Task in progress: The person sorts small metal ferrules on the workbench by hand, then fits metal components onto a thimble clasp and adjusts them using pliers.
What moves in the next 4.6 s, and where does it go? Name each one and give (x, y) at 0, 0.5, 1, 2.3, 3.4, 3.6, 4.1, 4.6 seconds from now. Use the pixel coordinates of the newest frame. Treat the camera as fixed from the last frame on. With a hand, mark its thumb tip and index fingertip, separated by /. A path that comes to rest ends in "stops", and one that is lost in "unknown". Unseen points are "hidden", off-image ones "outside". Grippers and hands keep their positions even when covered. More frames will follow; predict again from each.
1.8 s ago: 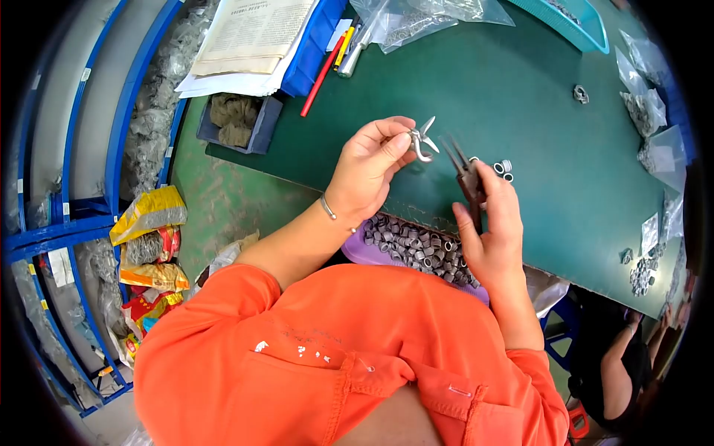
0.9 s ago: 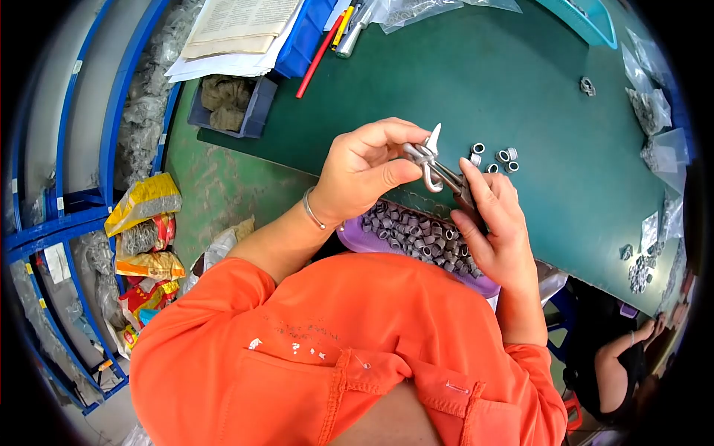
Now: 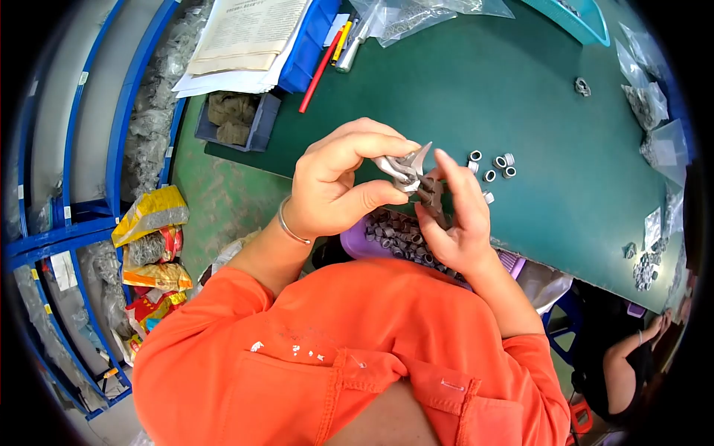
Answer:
dark long-nose pliers: (432, 194) (412, 181) (413, 180) (425, 199) (436, 189) (436, 188) (459, 179) (518, 115)
silver metal thimble clasp: (404, 169) (365, 146) (364, 143) (371, 179) (385, 168) (386, 169) (390, 153) (400, 146)
left hand: (399, 196)/(406, 141) (365, 172)/(370, 129) (365, 165)/(366, 123) (365, 198)/(369, 154) (381, 192)/(383, 151) (383, 188)/(383, 146) (377, 158)/(379, 130) (383, 134)/(386, 131)
right hand: (424, 211)/(432, 160) (431, 212)/(428, 160) (443, 217)/(428, 166) (460, 223)/(461, 175) (481, 213)/(465, 176) (486, 208)/(465, 173) (501, 210)/(482, 160) (509, 147)/(522, 119)

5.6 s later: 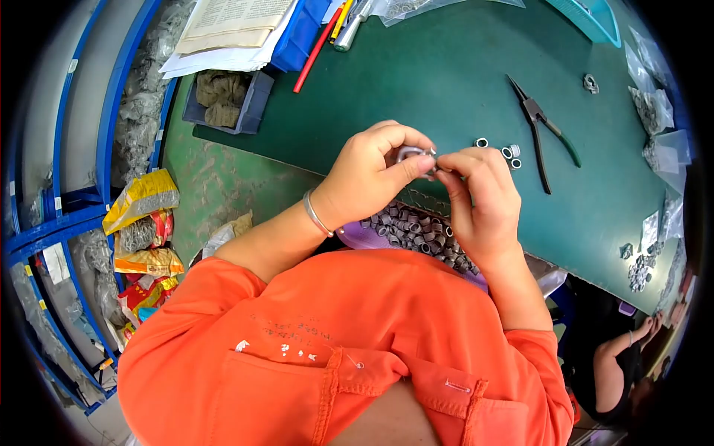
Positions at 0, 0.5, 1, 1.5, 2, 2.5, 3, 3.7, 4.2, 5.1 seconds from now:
silver metal thimble clasp: (419, 159) (433, 176) (436, 170) (443, 189) (438, 173) (444, 176) (438, 179) (438, 181) (441, 177) (430, 174)
left hand: (423, 158)/(427, 146) (430, 162)/(428, 161) (426, 165)/(427, 159) (425, 189)/(434, 175) (430, 187)/(437, 161) (427, 186)/(432, 164) (419, 171)/(422, 159) (425, 176)/(428, 173) (422, 182)/(431, 161) (412, 159)/(422, 150)
right hand: (448, 170)/(450, 162) (454, 175)/(459, 167) (450, 182)/(447, 163) (452, 195)/(445, 170) (456, 184)/(456, 159) (463, 189)/(469, 163) (456, 186)/(462, 174) (441, 194)/(459, 188) (435, 210)/(471, 166) (430, 207)/(449, 180)

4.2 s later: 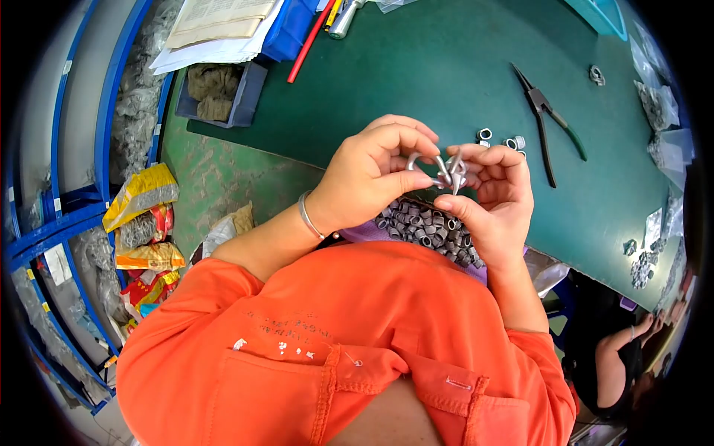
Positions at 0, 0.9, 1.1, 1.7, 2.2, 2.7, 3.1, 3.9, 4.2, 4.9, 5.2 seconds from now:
silver metal thimble clasp: (443, 171) (431, 167) (434, 171) (432, 192) (429, 185) (433, 180) (434, 178) (433, 181) (430, 181) (432, 182) (443, 178)
left hand: (423, 176)/(432, 153) (412, 151)/(422, 141) (417, 161)/(428, 147) (427, 183)/(431, 173) (423, 177)/(426, 171) (430, 175)/(424, 166) (429, 168)/(421, 163) (425, 167)/(425, 164) (424, 167)/(426, 162) (419, 165)/(426, 155) (427, 175)/(430, 167)
right hand: (436, 205)/(475, 159) (431, 201)/(451, 174) (442, 187)/(457, 177) (462, 172)/(454, 181) (445, 185)/(454, 185) (446, 178)/(448, 165) (441, 184)/(451, 156) (460, 177)/(456, 170) (448, 185)/(450, 164) (451, 183)/(453, 177) (456, 186)/(461, 179)

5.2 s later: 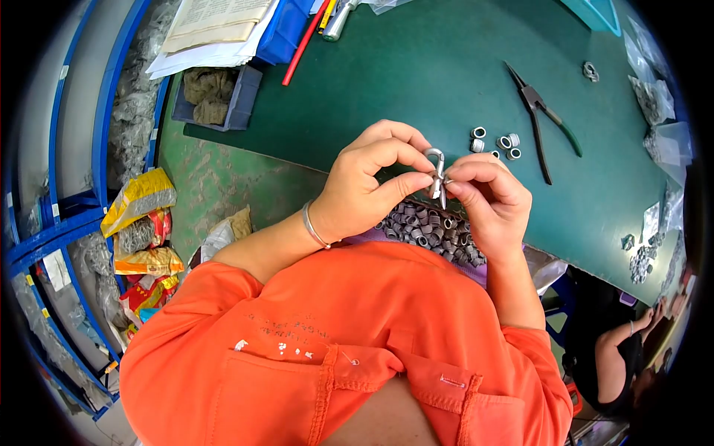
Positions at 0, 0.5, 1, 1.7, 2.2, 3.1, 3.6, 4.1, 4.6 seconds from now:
dark long-nose pliers: (532, 99) (532, 99) (532, 99) (553, 110) (550, 147) (451, 160) (446, 154) (443, 147) (448, 146)
silver metal thimble clasp: (437, 177) (434, 162) (424, 154) (411, 111) (410, 108) (400, 109) (399, 107) (395, 109) (387, 103)
left hand: (422, 174)/(424, 166) (427, 187)/(422, 159) (401, 147)/(405, 139) (420, 126)/(408, 106) (396, 113)/(394, 104) (388, 110)/(383, 107) (394, 123)/(391, 121) (396, 125)/(391, 116) (390, 119)/(381, 88)
right hand: (451, 184)/(455, 177) (447, 180)/(457, 175) (518, 143)/(530, 127) (556, 147)/(572, 124) (500, 213)/(519, 150) (473, 215)/(480, 154) (464, 212)/(466, 150) (469, 203)/(464, 147) (468, 204)/(468, 148)

